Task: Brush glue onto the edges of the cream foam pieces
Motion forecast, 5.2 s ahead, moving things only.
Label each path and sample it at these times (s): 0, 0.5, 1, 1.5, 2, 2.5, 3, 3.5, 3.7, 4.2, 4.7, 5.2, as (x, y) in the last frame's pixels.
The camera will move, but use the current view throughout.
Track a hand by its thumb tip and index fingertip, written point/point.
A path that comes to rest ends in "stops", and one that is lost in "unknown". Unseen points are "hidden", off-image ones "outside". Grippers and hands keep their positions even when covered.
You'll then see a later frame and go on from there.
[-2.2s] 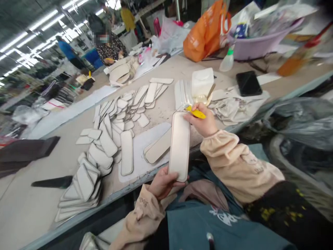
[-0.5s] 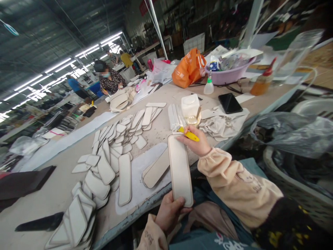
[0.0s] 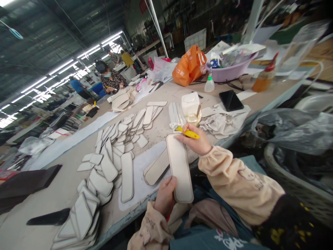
yellow-handled glue brush: (188, 133) (190, 134) (189, 136) (190, 129) (187, 127) (176, 143) (163, 162) (158, 164) (171, 150) (166, 158) (172, 152) (175, 155)
cream panel with gray border: (180, 168) (181, 170) (183, 175) (148, 144) (153, 127) (156, 114) stops
left hand: (177, 178)/(183, 178) (178, 175)/(182, 172) (176, 173)/(180, 174) (145, 137)/(147, 138) unknown
right hand: (178, 137)/(185, 133) (178, 136)/(185, 134) (178, 138)/(183, 136) (181, 129)/(187, 128) (178, 129)/(182, 127) (172, 143)/(172, 145) (159, 163)/(160, 165) (154, 163)/(157, 167) (166, 149)/(169, 153) (161, 156)/(164, 160) (167, 150)/(170, 156) (172, 154)/(174, 155)

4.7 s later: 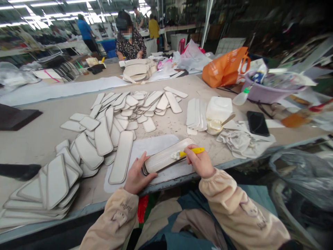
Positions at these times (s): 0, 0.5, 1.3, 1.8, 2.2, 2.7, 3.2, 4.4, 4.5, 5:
yellow-handled glue brush: (189, 152) (189, 156) (195, 153) (195, 156) (187, 160) (271, 136) (287, 136) (231, 131) (222, 135) (208, 138)
thin cream foam piece: hidden hidden hidden hidden hidden hidden hidden (190, 149) (182, 156) (175, 154)
left hand: (155, 173)/(146, 152) (155, 173)/(146, 152) (155, 173)/(146, 152) (155, 173)/(146, 153) (154, 172)/(146, 154) (169, 137)/(167, 135) unknown
right hand: (185, 148)/(186, 155) (188, 154)/(188, 155) (190, 152)/(189, 153) (189, 155)/(187, 158) (184, 157)/(181, 160) (269, 129)/(258, 134) (288, 129)/(276, 133) (221, 132)/(224, 128) (212, 135)/(217, 131) (199, 139)/(202, 135)

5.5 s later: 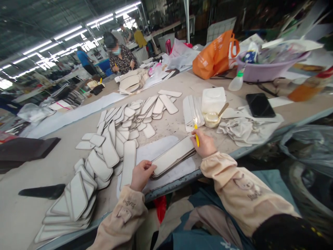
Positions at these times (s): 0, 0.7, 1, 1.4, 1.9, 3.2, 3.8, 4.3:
yellow-handled glue brush: (197, 135) (196, 136) (196, 136) (196, 137) (183, 144) (198, 135) (212, 122) (212, 126)
cream panel with gray border: (175, 158) (175, 158) (175, 158) (175, 158) (175, 158) (172, 155) (181, 155) (193, 162)
thin cream foam piece: (173, 156) (171, 155) (170, 155) (170, 155) (170, 155) (172, 154) (185, 156) (199, 164)
left hand: (156, 165)/(153, 165) (153, 167)/(150, 163) (154, 169)/(151, 164) (154, 168)/(152, 164) (155, 168)/(151, 164) (155, 169)/(151, 162) (175, 158)/(171, 166) (186, 169)/(187, 170)
right hand: (192, 138)/(192, 135) (191, 139)/(191, 136) (191, 139)/(192, 136) (191, 139)/(191, 137) (179, 149)/(177, 147) (191, 140)/(194, 135) (200, 128)/(210, 123) (197, 133)/(208, 125)

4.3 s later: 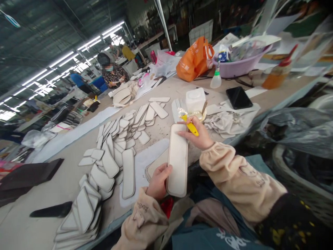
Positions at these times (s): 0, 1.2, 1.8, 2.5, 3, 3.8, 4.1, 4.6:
yellow-handled glue brush: (190, 125) (190, 125) (189, 126) (178, 143) (180, 144) (190, 128) (189, 134) (164, 163)
cream panel with gray border: (178, 160) (183, 159) (184, 162) (169, 156) (173, 159) (156, 112) stops
thin cream foam piece: (178, 160) (183, 159) (184, 162) (170, 156) (174, 159) (156, 112) stops
left hand: (174, 167)/(177, 168) (184, 187)/(188, 180) (186, 191)/(190, 182) (162, 156)/(166, 152) (161, 152)/(167, 151) unknown
right hand: (179, 133)/(188, 125) (181, 131)/(188, 125) (179, 132)/(187, 127) (168, 154)/(176, 144) (171, 151)/(176, 145) (183, 131)/(183, 129) (185, 134)/(182, 135) (160, 164)/(162, 167)

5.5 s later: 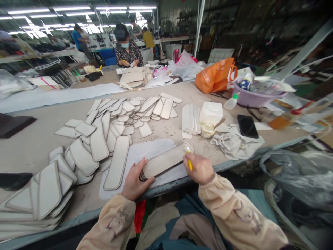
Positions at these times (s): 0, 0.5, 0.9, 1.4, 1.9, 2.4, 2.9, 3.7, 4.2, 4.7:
yellow-handled glue brush: (189, 159) (170, 173) (178, 170) (192, 158) (172, 172) (177, 166) (175, 171) (166, 180) (223, 144) (254, 140)
left hand: (152, 177)/(145, 157) (152, 178)/(145, 158) (153, 179)/(145, 157) (153, 179)/(146, 158) (153, 179)/(145, 158) (153, 179)/(145, 158) (152, 178)/(145, 158) (153, 179)/(145, 158) (147, 170)/(144, 155) (189, 126)/(185, 126)
right hand: (185, 159)/(186, 159) (166, 173)/(164, 175) (174, 168)/(173, 170) (187, 156)/(186, 160) (169, 169)/(168, 174) (173, 164)/(172, 166) (173, 168)/(173, 169) (164, 178)/(163, 182) (220, 139)/(215, 145) (256, 134)/(247, 136)

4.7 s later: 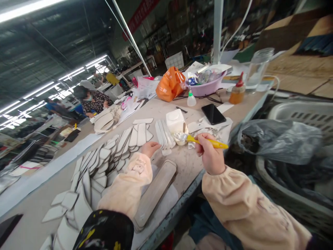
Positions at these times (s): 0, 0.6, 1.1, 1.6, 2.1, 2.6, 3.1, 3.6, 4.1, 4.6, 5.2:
yellow-handled glue brush: (203, 142) (204, 140) (184, 148) (170, 162) (169, 162) (168, 164) (168, 165) (167, 167) (156, 185) (169, 172) (173, 166)
thin cream foam piece: (159, 134) (160, 135) (145, 173) (153, 193) (155, 192) (154, 193) (153, 194) (153, 196) (152, 197) (152, 197) (153, 195)
left hand: (161, 146)/(159, 146) (162, 142)/(160, 144) (118, 196)/(116, 196) (132, 213)/(133, 218) (136, 212)/(137, 217) (137, 212)/(136, 215) (136, 222)/(132, 220) (138, 224)/(134, 218) (139, 221)/(134, 211) stops
right hand: (200, 136)/(197, 141) (199, 135)/(197, 140) (176, 153)/(177, 146) (165, 166)/(165, 161) (165, 168)/(165, 162) (165, 170)/(164, 164) (165, 171)/(164, 165) (164, 172)/(163, 166) (154, 192)/(152, 189) (164, 178)/(164, 174) (169, 172)/(169, 166)

